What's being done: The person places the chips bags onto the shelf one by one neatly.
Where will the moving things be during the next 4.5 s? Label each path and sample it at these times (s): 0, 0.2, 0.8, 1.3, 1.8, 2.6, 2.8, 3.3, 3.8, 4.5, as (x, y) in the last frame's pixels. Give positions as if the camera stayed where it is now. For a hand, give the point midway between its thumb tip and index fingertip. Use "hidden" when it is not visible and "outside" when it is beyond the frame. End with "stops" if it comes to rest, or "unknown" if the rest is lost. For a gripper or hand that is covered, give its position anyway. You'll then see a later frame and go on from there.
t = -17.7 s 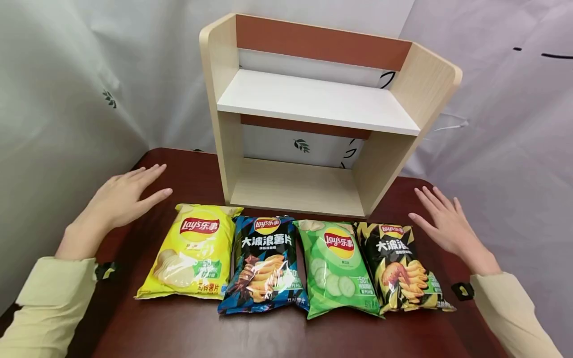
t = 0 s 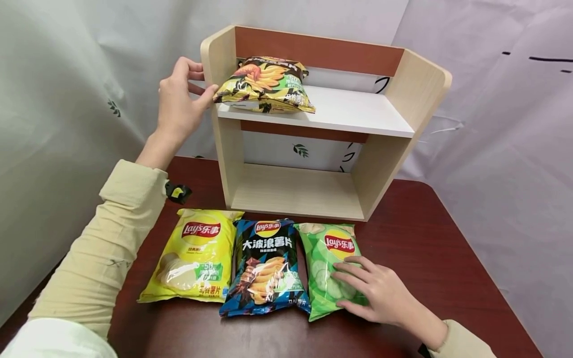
green Lay's chips bag: (337, 271) (337, 271) (337, 271) (336, 269) (337, 268) (338, 263) (338, 263) (339, 260) (343, 253) (357, 236)
right hand: (331, 292) (331, 296) (332, 303) (330, 297) (329, 291) (339, 279) (342, 276) (351, 269) (357, 265) (374, 253)

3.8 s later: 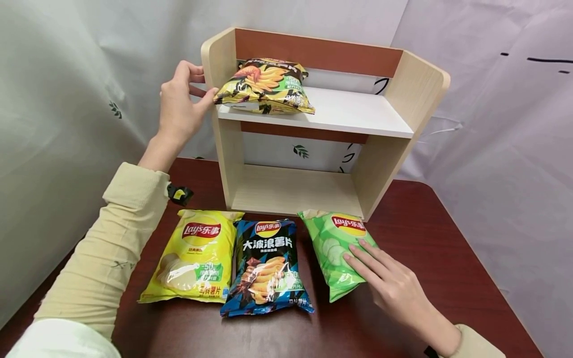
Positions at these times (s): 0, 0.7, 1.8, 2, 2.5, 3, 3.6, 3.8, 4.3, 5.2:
green Lay's chips bag: (343, 253) (356, 235) (398, 179) (402, 165) (386, 137) (374, 113) (372, 105) (371, 104) (368, 107) (364, 105)
right hand: (357, 265) (374, 252) (428, 208) (431, 194) (426, 157) (399, 123) (391, 107) (391, 106) (379, 119) (366, 125)

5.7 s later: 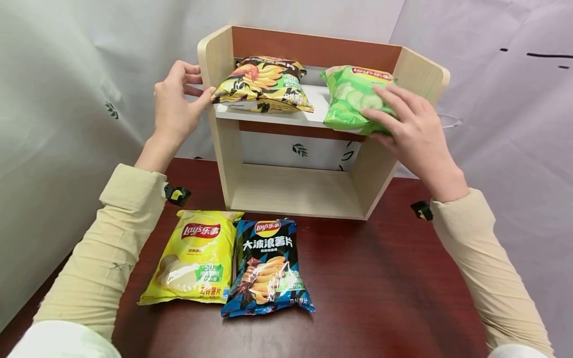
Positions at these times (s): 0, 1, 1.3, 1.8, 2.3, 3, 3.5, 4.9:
right hand: (367, 119) (367, 112) (361, 116) (362, 116) (358, 121) (324, 161) (294, 196) (256, 302)

